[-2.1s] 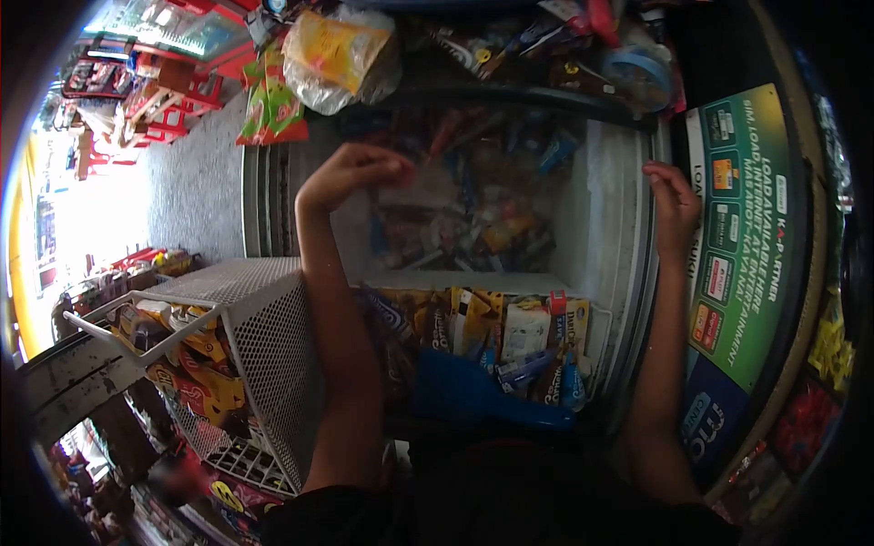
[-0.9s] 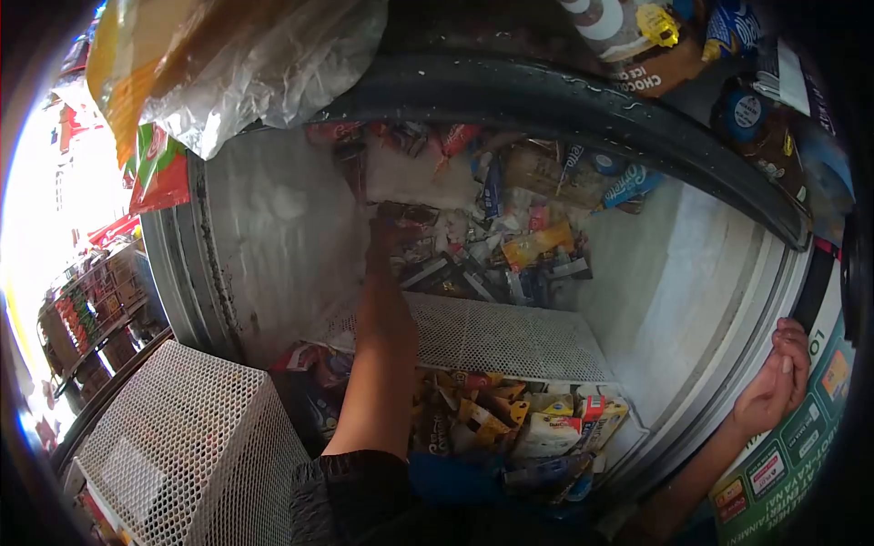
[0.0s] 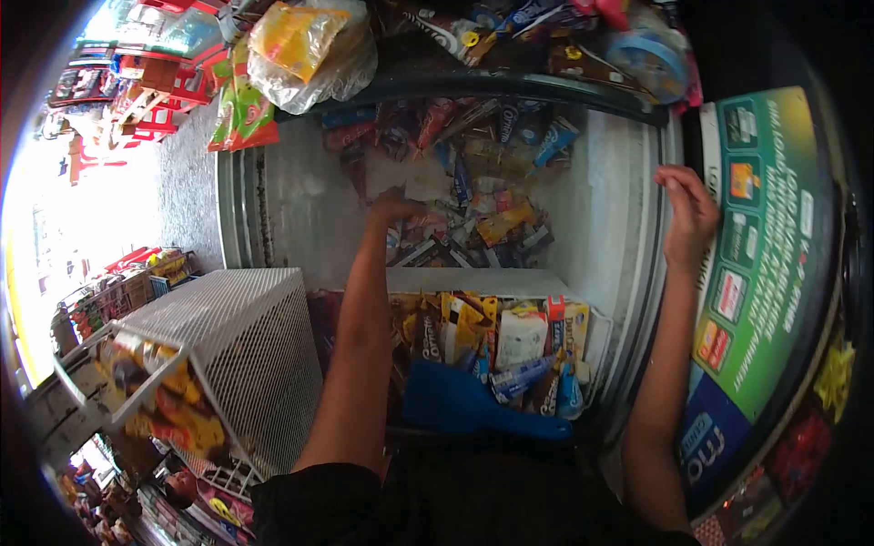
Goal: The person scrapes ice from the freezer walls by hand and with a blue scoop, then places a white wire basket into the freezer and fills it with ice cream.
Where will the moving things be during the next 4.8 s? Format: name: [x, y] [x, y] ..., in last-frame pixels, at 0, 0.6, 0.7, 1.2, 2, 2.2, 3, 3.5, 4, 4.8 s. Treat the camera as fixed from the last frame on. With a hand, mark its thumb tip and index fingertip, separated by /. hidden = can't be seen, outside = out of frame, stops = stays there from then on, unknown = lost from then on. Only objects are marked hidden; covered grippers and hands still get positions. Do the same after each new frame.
yellow-orange ice cream packet: [505, 222] [505, 222] [505, 222] [505, 222] [505, 222] [505, 222] [505, 222] [505, 222] [505, 222] [515, 208]
left hand: [422, 214]/[402, 197] outside unknown
right hand: [674, 182]/[665, 173] [678, 185]/[671, 185] [680, 186]/[670, 185] [679, 186]/[670, 183] [674, 181]/[664, 174] [675, 179]/[665, 169] [683, 187]/[668, 168] stops

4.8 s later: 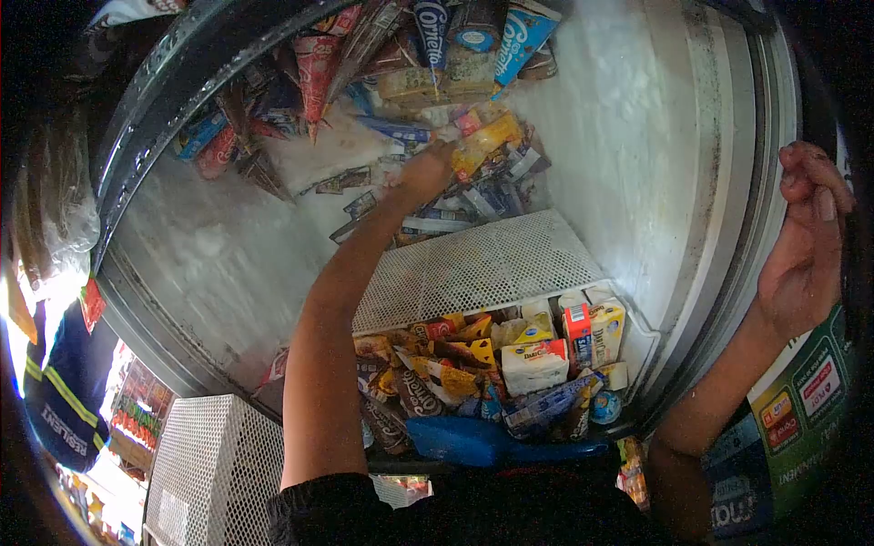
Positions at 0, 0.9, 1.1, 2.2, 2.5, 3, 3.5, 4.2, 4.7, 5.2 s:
yellow-orange ice cream packet: [486, 143] [358, 246] [344, 250] stops
left hand: [450, 165]/[449, 145] [375, 211]/[376, 196] [431, 184]/[428, 170] [412, 208]/[418, 205] [432, 221]/[431, 218] [473, 204]/[479, 184] [586, 311]/[563, 231] unknown
right hand: [826, 212]/[801, 153] [826, 204]/[802, 145] [825, 203]/[799, 142] [829, 213]/[805, 151] [826, 211]/[804, 152] [824, 206]/[805, 153] [830, 210]/[824, 181] [839, 227]/[834, 200] [832, 208]/[823, 180] [826, 194]/[811, 154]

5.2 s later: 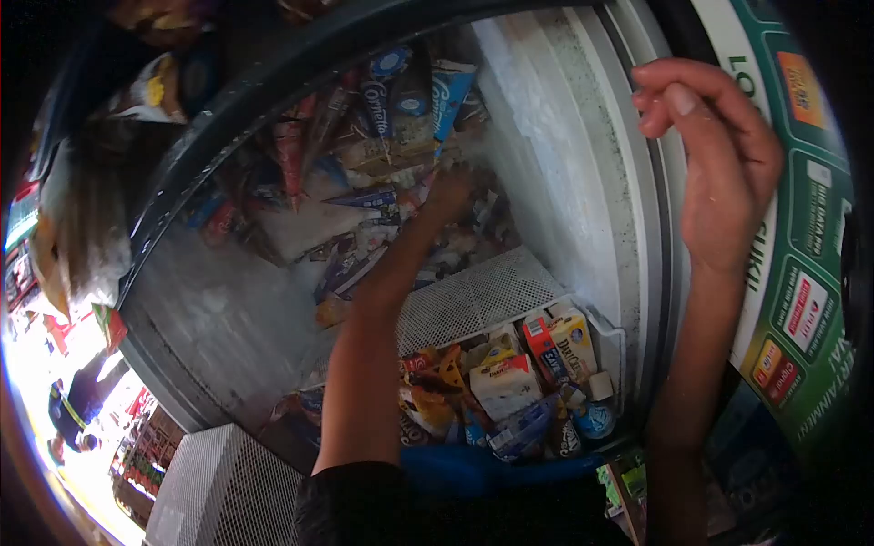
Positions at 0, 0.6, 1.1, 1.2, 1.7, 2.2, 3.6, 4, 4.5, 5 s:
left hand: [469, 202]/[479, 177] [450, 259]/[461, 235] [464, 186]/[481, 170] [468, 192]/[478, 177] [438, 245]/[444, 235] [473, 196]/[482, 176] [476, 188]/[477, 173] [472, 214]/[469, 206] [459, 250]/[459, 243] [465, 216]/[488, 202]
right hand: [681, 97]/[647, 73] [676, 108]/[636, 75] [674, 108]/[642, 83] [684, 112]/[642, 79] [670, 115]/[629, 79] [671, 112]/[632, 81] [654, 117]/[625, 89] [648, 117]/[617, 94] [631, 112]/[605, 96] [619, 118]/[602, 108]

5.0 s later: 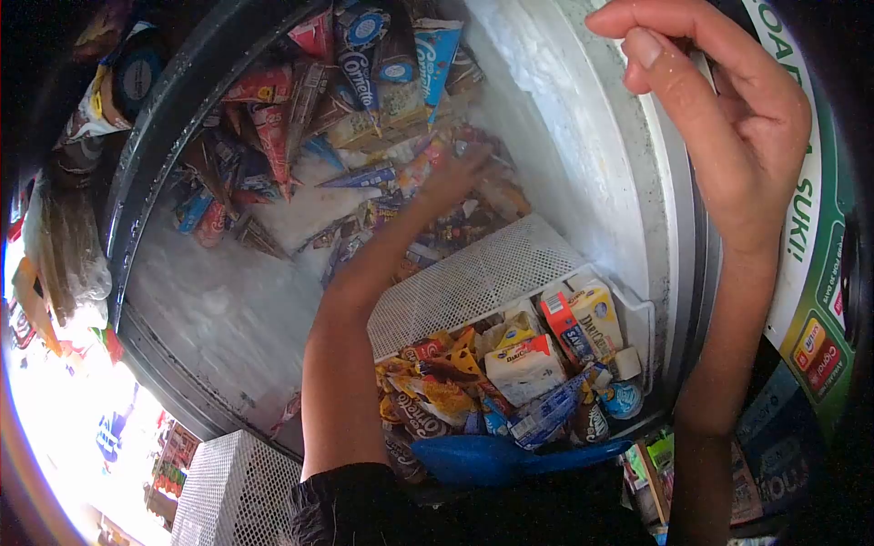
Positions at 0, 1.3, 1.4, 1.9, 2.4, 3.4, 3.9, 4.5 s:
dark blue ice cream cone: [363, 176] [363, 176] [357, 188] [368, 199] hidden hidden hidden hidden
left hand: [470, 186]/[493, 169] [420, 203]/[433, 183] [406, 218]/[422, 195] [394, 223]/[414, 200] [373, 255]/[383, 239] [425, 241]/[400, 172] unknown
right hand: [641, 38]/[617, 29] [646, 54]/[623, 42] [647, 58]/[624, 47] [631, 48]/[606, 38] [632, 46]/[605, 32] [720, 14]/outside [750, 16]/outside [725, 4]/outside

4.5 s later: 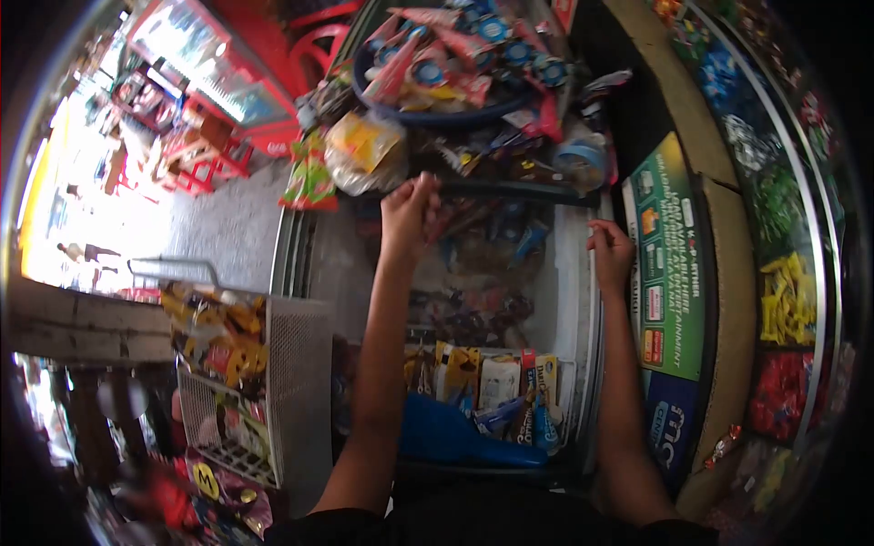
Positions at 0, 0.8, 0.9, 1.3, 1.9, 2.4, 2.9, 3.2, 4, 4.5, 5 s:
brown and silver ice cream cone: [403, 294] [403, 294] [400, 294] [392, 285] [385, 299] [355, 355] [335, 349] [344, 322] [461, 168] [458, 23] [446, 46]
left hand: [424, 173]/[434, 183] [407, 342]/[404, 345] [407, 342]/[404, 346] [405, 341]/[402, 343] [370, 372]/[364, 365] [340, 434]/[333, 391] [351, 416]/[349, 392] [365, 394]/[354, 368] [453, 304]/[425, 256] [422, 292]/[424, 283] [414, 276]/[432, 287]
right hand: [596, 228]/[590, 224] [392, 310]/[393, 306] [382, 294]/[383, 294] [383, 274]/[386, 283] [394, 341]/[389, 353] [374, 438]/[366, 437] [376, 428]/[392, 421] [396, 412]/[396, 400] [468, 235]/[465, 248] [466, 46]/[486, 31] [466, 73]/[475, 51]

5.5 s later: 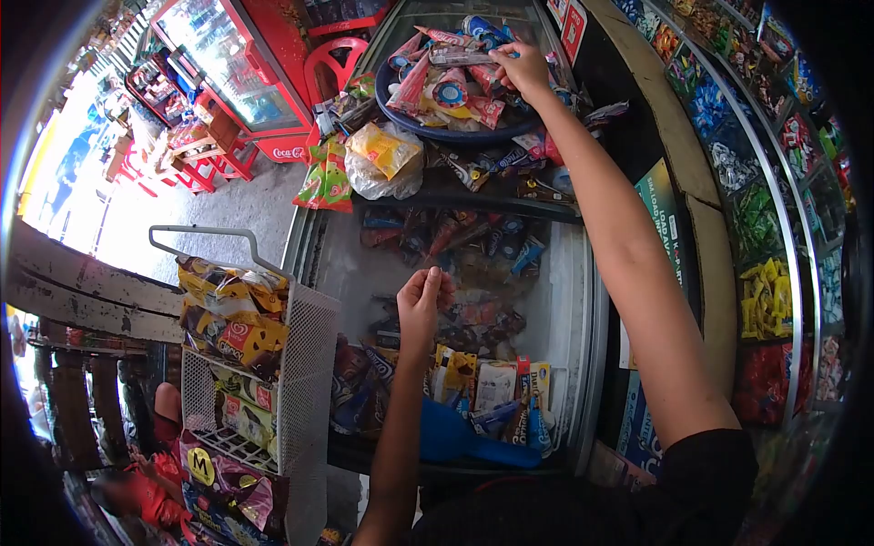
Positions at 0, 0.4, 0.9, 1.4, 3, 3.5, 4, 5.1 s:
left hand: [434, 268]/[448, 278] [432, 264]/[435, 286] [451, 286]/[450, 269] [490, 300]/[512, 298] unknown
right hand: [490, 50]/[496, 53] [509, 120]/[501, 125] [500, 264]/[483, 260] [509, 286]/[494, 278] unknown

